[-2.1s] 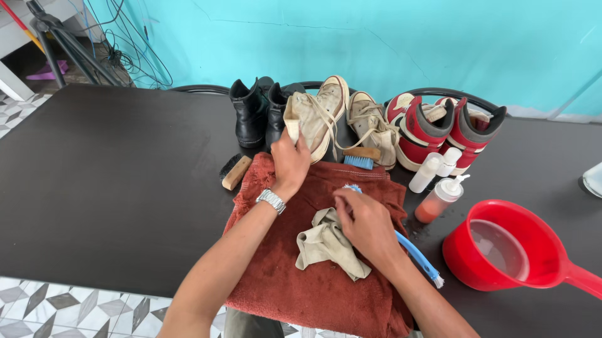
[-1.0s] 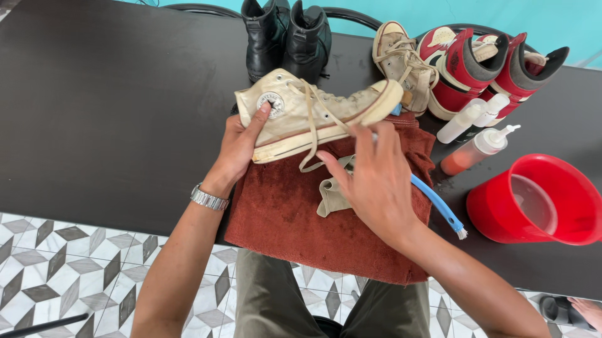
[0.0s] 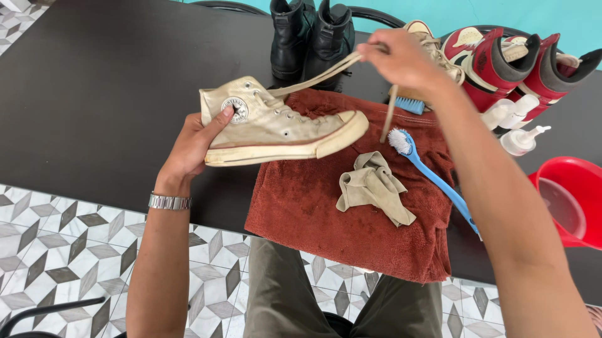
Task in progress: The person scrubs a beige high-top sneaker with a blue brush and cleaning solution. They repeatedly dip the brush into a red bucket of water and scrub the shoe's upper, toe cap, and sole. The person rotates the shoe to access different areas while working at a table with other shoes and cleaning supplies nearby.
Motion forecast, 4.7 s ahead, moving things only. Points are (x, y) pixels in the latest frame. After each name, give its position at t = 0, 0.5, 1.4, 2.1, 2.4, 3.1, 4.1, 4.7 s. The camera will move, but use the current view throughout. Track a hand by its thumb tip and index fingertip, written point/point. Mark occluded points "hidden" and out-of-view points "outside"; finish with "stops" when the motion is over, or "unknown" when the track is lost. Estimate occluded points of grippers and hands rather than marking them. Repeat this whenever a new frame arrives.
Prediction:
beige high-top sneaker: (277, 127) (323, 108) (328, 116) (334, 126) stops
blue long-handled brush: (435, 179) (435, 179) (433, 174) (466, 163) (460, 159) (454, 157) (476, 178) outside
left hand: (230, 110)/(243, 115) (286, 98)/(296, 102) (294, 101)/(292, 114) (333, 132)/(290, 86) (420, 164)/(400, 154) (424, 172)/(414, 165) (404, 156)/(412, 158) (518, 174)/(519, 170)
right hand: (358, 48)/(358, 64) (419, 118)/(425, 111) (416, 159)/(434, 157) (428, 149)/(444, 157) (443, 143)/(434, 158) (446, 144)/(440, 146) (453, 161)/(448, 167) outside

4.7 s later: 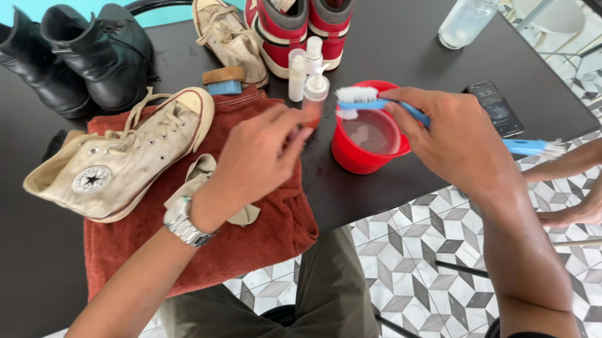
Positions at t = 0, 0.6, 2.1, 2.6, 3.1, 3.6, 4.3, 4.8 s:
blue long-handled brush: (442, 120) (432, 131) (462, 127) (463, 126) (464, 126) (455, 128) (456, 124) (442, 117)
pump bottle of orange cleaning solution: (313, 101) (313, 101) (343, 121) (344, 118) (341, 120) (317, 94) (318, 107) (317, 110)
left hand: (304, 129)/(306, 123) (340, 129)/(351, 124) (343, 128)/(373, 94) (345, 125)/(371, 93) (364, 122)/(376, 84) (330, 95)/(326, 67) (328, 116)/(323, 85) (132, 166)/(98, 157)
right hand: (390, 106)/(375, 95) (378, 124)/(370, 117) (405, 119)/(400, 136) (405, 117)/(400, 139) (405, 116)/(404, 143) (402, 126)/(396, 124) (404, 114)/(403, 136) (407, 112)/(407, 121)

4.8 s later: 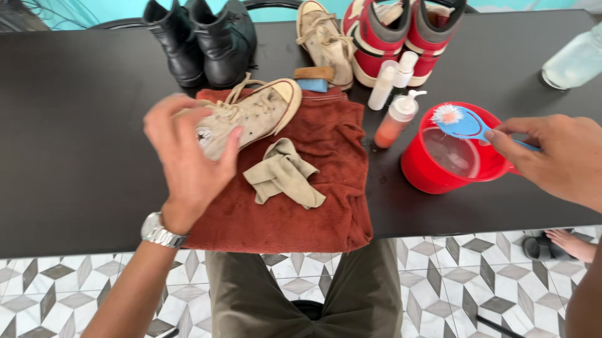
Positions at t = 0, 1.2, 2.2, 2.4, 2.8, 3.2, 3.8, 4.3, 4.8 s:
beige high-top sneaker: (243, 120) (235, 112) (230, 104) (228, 105) (225, 106) (232, 104) stops
blue long-handled brush: (531, 147) (330, 137) (318, 143) (320, 127) (325, 100) (335, 116) (333, 116) (333, 114) (329, 122)
left hand: (238, 127)/(218, 113) (199, 108)/(194, 109) (231, 134)/(222, 106) (228, 134)/(215, 105) (229, 134)/(218, 109) (232, 138)/(224, 113) stops
right hand: (492, 136)/(489, 145) (315, 124)/(319, 152) (303, 124)/(310, 153) (310, 111)/(313, 142) (317, 82)/(323, 115) (321, 101)/(335, 129) (320, 102)/(333, 128) (321, 100)/(333, 129) (310, 115)/(325, 137)

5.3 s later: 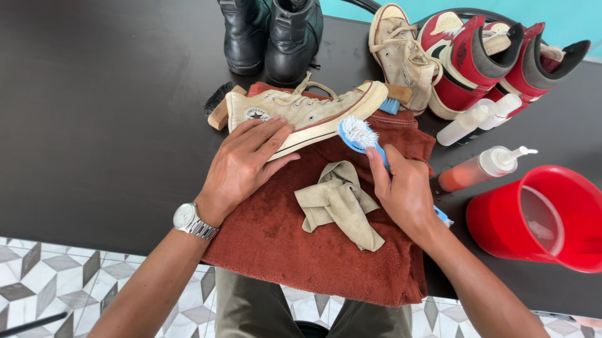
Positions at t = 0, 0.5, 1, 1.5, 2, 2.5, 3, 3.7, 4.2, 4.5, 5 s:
blue long-handled brush: (393, 171) (395, 158) (380, 173) (358, 173) (355, 176) (355, 180) (353, 180) (342, 183) (357, 175) (349, 185) (347, 187)
left hand: (296, 154)/(295, 128) (295, 153)/(292, 128) (294, 154)/(291, 125) (294, 151)/(287, 123) (292, 153)/(290, 124) (293, 160)/(292, 123) (293, 157)/(292, 125) (288, 157)/(287, 127) (246, 130)/(259, 113) (253, 147)/(268, 124) (252, 147)/(274, 134)
right hand: (364, 156)/(380, 179) (389, 138)/(394, 169) (350, 161)/(370, 181) (337, 159)/(354, 177) (329, 164)/(349, 180) (333, 165)/(351, 181) (332, 165)/(347, 180) (315, 171)/(332, 187) (334, 158)/(353, 181) (328, 167)/(345, 188) (323, 171)/(338, 188)

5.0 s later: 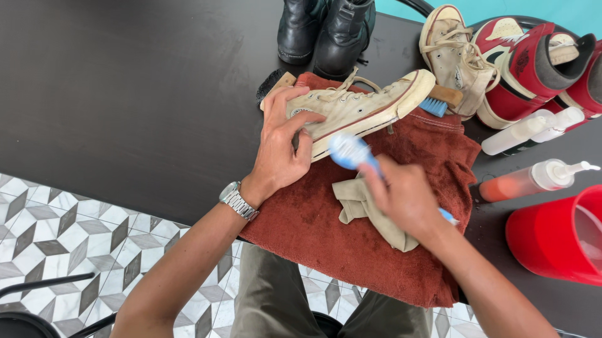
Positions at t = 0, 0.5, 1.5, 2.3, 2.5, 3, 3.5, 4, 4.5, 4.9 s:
blue long-handled brush: (390, 182) (381, 187) (397, 181) (408, 177) (415, 175) (415, 173) (415, 174) (452, 151) (432, 165) (404, 180)
left hand: (302, 133)/(324, 122) (298, 128)/(327, 127) (297, 128)/(325, 127) (298, 129)/(325, 127) (297, 128)/(324, 126) (296, 128)/(324, 127) (295, 128)/(323, 126) (298, 128)/(325, 127) (297, 129)/(325, 126) (286, 129)/(321, 125)
right hand: (368, 164)/(380, 182) (358, 172)/(372, 192) (377, 166)/(391, 185) (387, 162)/(404, 185) (385, 165)/(402, 183) (394, 156)/(410, 177) (399, 151)/(411, 176) (448, 128)/(443, 166) (415, 142)/(421, 173) (376, 168)/(393, 188)

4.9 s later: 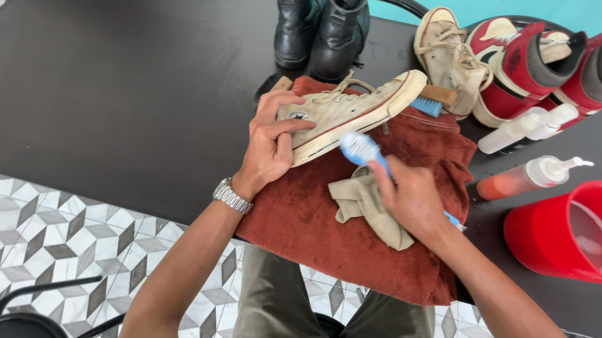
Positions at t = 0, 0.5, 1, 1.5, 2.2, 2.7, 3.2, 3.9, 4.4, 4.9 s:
blue long-handled brush: (397, 179) (379, 175) (367, 185) (366, 193) (375, 180) (371, 187) (378, 187) (388, 179) (403, 171) (412, 167)
left hand: (280, 131)/(313, 127) (280, 131)/(311, 127) (278, 127)/(310, 125) (274, 122)/(310, 125) stops
right hand: (369, 168)/(386, 187) (349, 164)/(368, 183) (339, 168)/(358, 187) (328, 183)/(356, 197) (339, 170)/(355, 187) (341, 175)/(362, 188) (350, 177)/(370, 190) (361, 168)/(379, 186) (368, 164)/(383, 180) (376, 158)/(393, 176)

